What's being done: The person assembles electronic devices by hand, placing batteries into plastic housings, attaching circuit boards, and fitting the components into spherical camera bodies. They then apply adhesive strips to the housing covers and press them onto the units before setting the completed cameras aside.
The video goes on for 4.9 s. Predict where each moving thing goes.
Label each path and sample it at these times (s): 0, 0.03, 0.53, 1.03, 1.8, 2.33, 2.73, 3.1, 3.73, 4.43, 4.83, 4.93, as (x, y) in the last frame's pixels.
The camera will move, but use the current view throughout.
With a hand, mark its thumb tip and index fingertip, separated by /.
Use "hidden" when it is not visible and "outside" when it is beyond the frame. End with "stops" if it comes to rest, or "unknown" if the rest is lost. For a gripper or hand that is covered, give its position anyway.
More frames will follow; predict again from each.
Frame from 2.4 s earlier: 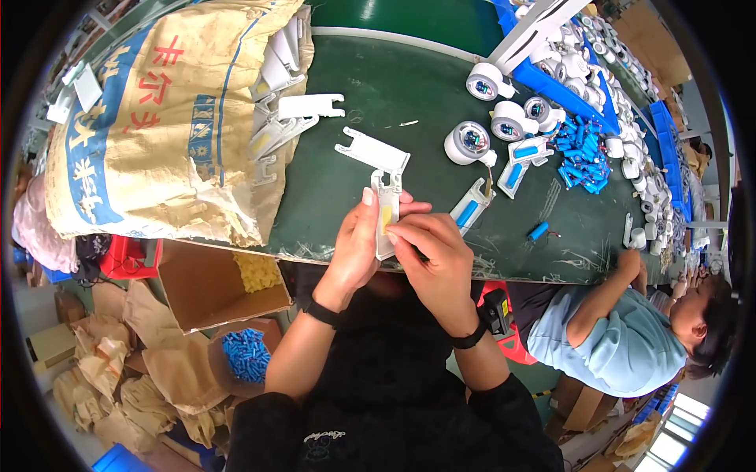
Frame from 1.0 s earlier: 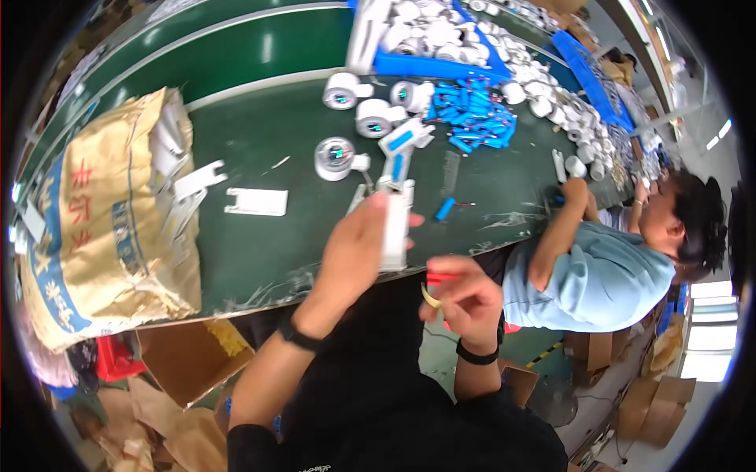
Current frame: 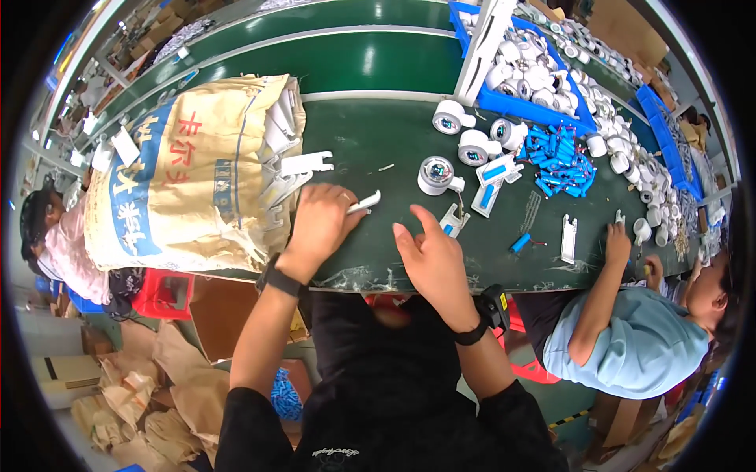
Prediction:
white plastic housing cover: (363, 203) (365, 200) (390, 241) (387, 234) (385, 233) (396, 236) (552, 220) (577, 228) (562, 225) stops
white plastic housing cover: (306, 164) (306, 164) (306, 164) (306, 164) (306, 164) (306, 164) (306, 164) (306, 164) (321, 142) (367, 238) stops
yellow adhesive backing strip: hidden hidden hidden (386, 230) (384, 229) (455, 213) (472, 296) (480, 323) hidden hidden hidden hidden
left hand: (358, 216)/(353, 198) (360, 216)/(355, 203) (375, 224)/(394, 209) (366, 220)/(396, 221) (366, 221)/(395, 224) (379, 218)/(407, 225) (553, 204)/(537, 207) (580, 220)/(565, 220) (323, 151)/(324, 138) (341, 215)/(383, 210) stops
right hand: (398, 228)/(407, 223) (396, 224)/(408, 220) (408, 222)/(408, 225) (394, 249)/(390, 236) (390, 249)/(385, 238) (461, 233)/(463, 225) (476, 302)/(484, 295) (487, 322)/(492, 321) (441, 226)/(437, 261) (374, 263)/(368, 248) stops

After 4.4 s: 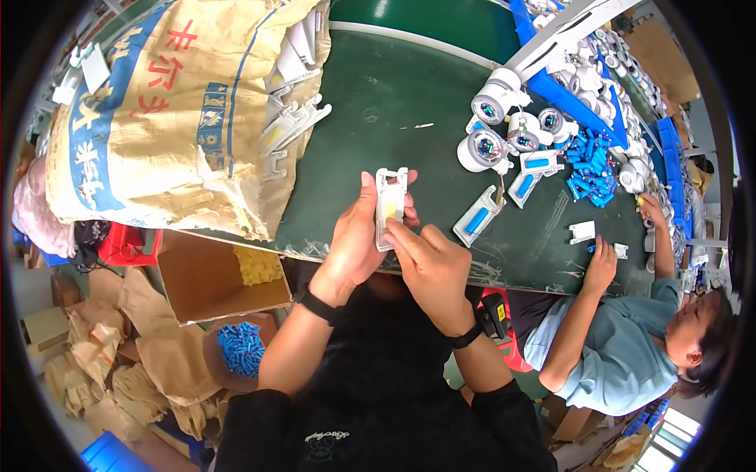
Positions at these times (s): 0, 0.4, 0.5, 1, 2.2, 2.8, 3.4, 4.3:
white plastic housing cover: (390, 209) (387, 208) (387, 207) (385, 205) (581, 228) stops
white camera body with wired battery housing: (482, 150) (482, 150) (482, 150) (482, 150) (482, 150) (431, 140) stops
yellow adhesive backing strip: (390, 209) (386, 210) (386, 208) (384, 208) (542, 338) hidden hidden hidden
left hand: (360, 175)/(408, 176) (356, 174)/(407, 175) (356, 173)/(408, 175) (354, 173)/(403, 172) (567, 240)/(571, 224) (426, 162)/(444, 123) (454, 191)/(432, 195) (295, 140)/(282, 114)
right hand: (393, 239)/(391, 222) (393, 233)/(388, 219) (392, 233)/(388, 221) (391, 232)/(387, 222) (565, 314)/(550, 324) (530, 206)/(535, 218) (539, 214)/(514, 247) (385, 217)/(384, 241)

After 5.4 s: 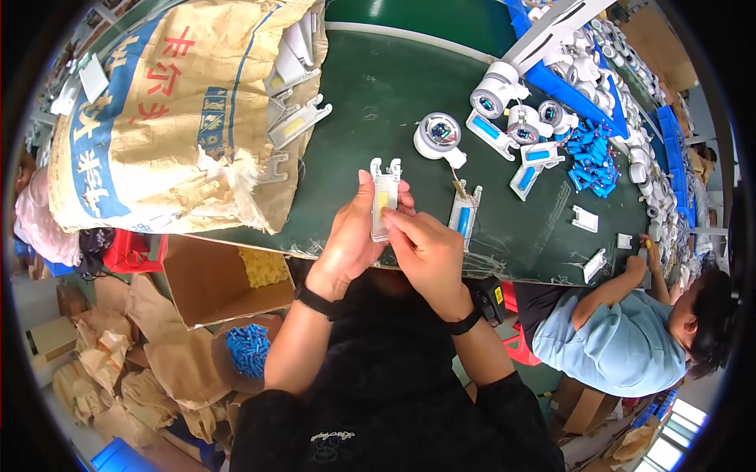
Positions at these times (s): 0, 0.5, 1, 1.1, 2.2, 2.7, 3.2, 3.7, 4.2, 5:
white plastic housing cover: (384, 201) (381, 198) (378, 199) (379, 199) (583, 255) stops
white plastic housing cover: (299, 123) (299, 123) (299, 123) (299, 123) (299, 123) (299, 123) (287, 125) (319, 119) (393, 224) (382, 212)
yellow adhesive backing strip: (383, 202) (382, 200) (380, 198) (383, 198) (503, 341) hidden hidden hidden hidden hidden
yellow adhesive backing strip: (294, 125) (294, 125) (294, 125) (294, 125) hidden hidden hidden hidden (386, 229) (381, 213)
left hand: (357, 172)/(405, 185) (356, 170)/(404, 184) (355, 171)/(403, 182) (356, 170)/(404, 182) (506, 257)/(503, 250) (210, 347)/(206, 335) (305, 127)/(298, 110) (296, 111)/(322, 104) (381, 182)/(407, 172) (358, 167)/(389, 156)
right hand: (390, 223)/(387, 210) (389, 225)/(386, 211) (386, 221)/(386, 212) (392, 218)/(392, 209) (496, 326)/(493, 331) (269, 287)/(272, 271) (253, 275)/(250, 269) (302, 296)/(296, 285) (398, 207)/(410, 178) (390, 234)/(387, 221)

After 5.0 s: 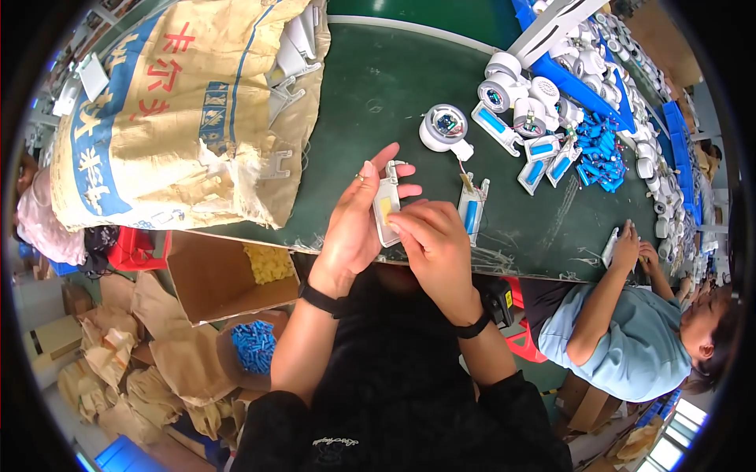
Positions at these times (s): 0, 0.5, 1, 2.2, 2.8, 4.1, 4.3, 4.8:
white plastic housing cover: (387, 206) (383, 203) (484, 224) (590, 249) stops
white camera body with wired battery housing: (444, 127) (444, 127) (444, 127) (424, 117) (399, 96) stops
yellow adhesive backing strip: (386, 208) (382, 205) (529, 289) hidden hidden hidden hidden hidden
left hand: (363, 161)/(394, 149) (359, 159)/(390, 147) (499, 178)/(508, 178) (440, 141)/(425, 96) (421, 115)/(394, 71) (414, 125)/(412, 127) (413, 128)/(413, 131) (408, 129)/(404, 130)
right hand: (395, 228)/(393, 215) (393, 230)/(389, 219) (532, 290)/(539, 290) (460, 168)/(476, 140) (428, 150)/(433, 140) (422, 142)/(432, 131) stops

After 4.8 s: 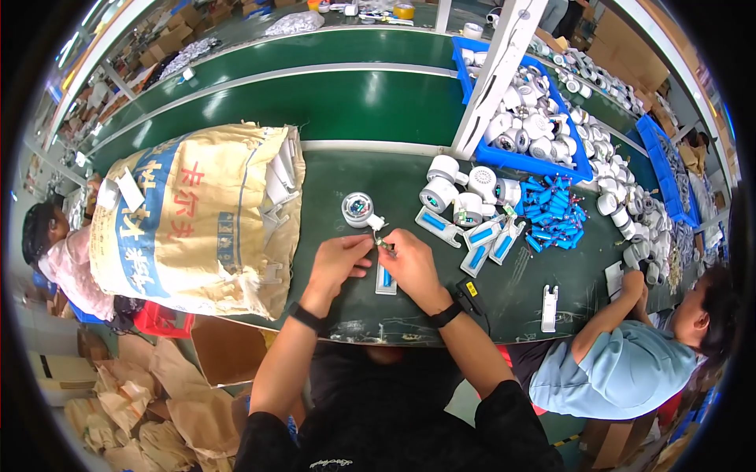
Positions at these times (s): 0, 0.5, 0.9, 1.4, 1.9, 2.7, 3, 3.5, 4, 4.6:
white camera body with wired battery housing: (358, 209) (352, 211) (369, 222) (368, 221) (367, 220) (362, 219) (362, 218) (358, 219) (346, 197) (344, 107)
white camera body with wired battery housing: (437, 195) (437, 195) (437, 195) (437, 195) (437, 195) (436, 198) (437, 198) (438, 201) (430, 173) (412, 110)
left hand: (368, 239)/(369, 238) (431, 240)/(438, 226) (407, 197)/(420, 177) (449, 213)/(471, 208) (449, 200)/(460, 197) (449, 194)/(460, 189) (449, 196)/(460, 190) (447, 195)/(455, 188) (437, 161)/(441, 151) (426, 121)/(428, 112)
right hand: (380, 249)/(387, 242) (375, 254)/(377, 241) (375, 255)/(384, 252) (376, 252)/(384, 249) (377, 250)/(383, 244) (377, 250)/(384, 245) (376, 250)/(384, 243) (374, 251)/(380, 240) (351, 223)/(358, 221) (349, 119)/(358, 111)

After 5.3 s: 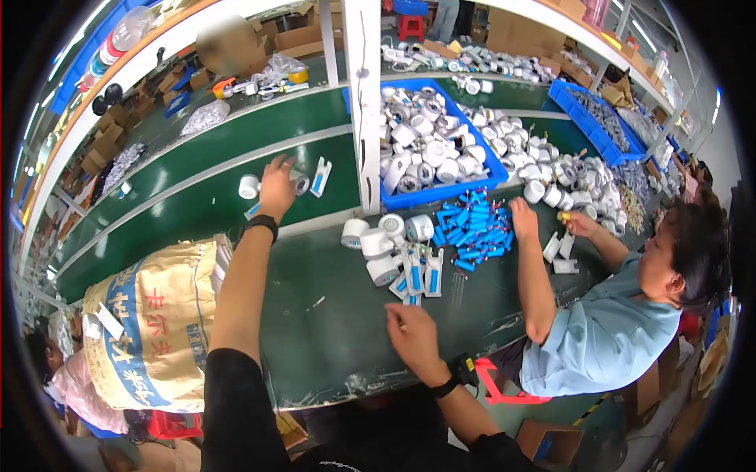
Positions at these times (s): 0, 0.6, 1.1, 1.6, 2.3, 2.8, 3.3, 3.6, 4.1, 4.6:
white camera body with wired battery housing: (297, 183) (247, 196) stops
white camera body with wired battery housing: (356, 234) (326, 267) (275, 277) (279, 268) (279, 277) (276, 274) (276, 274) (274, 272) (276, 272) (278, 268)
white camera body with wired battery housing: (383, 270) (380, 274) (355, 329) (352, 334) (353, 329) stops
left hand: (295, 186)/(298, 163) (331, 268)/(334, 253) (284, 285)/(289, 266) (305, 290)/(309, 269) (307, 297)/(296, 311) (289, 291)/(295, 293) (289, 286)/(296, 285) (290, 283)/(293, 283) (292, 285)/(294, 283) (297, 283)/(297, 280)
right hand: (389, 314)/(388, 304) (371, 293)/(389, 266) (357, 344)/(369, 315) (407, 312)/(405, 297) (393, 313)/(387, 301) (380, 321)/(378, 312) (403, 304)/(400, 295) (410, 305)/(410, 293) (384, 316)/(387, 308) (386, 309)/(389, 304)

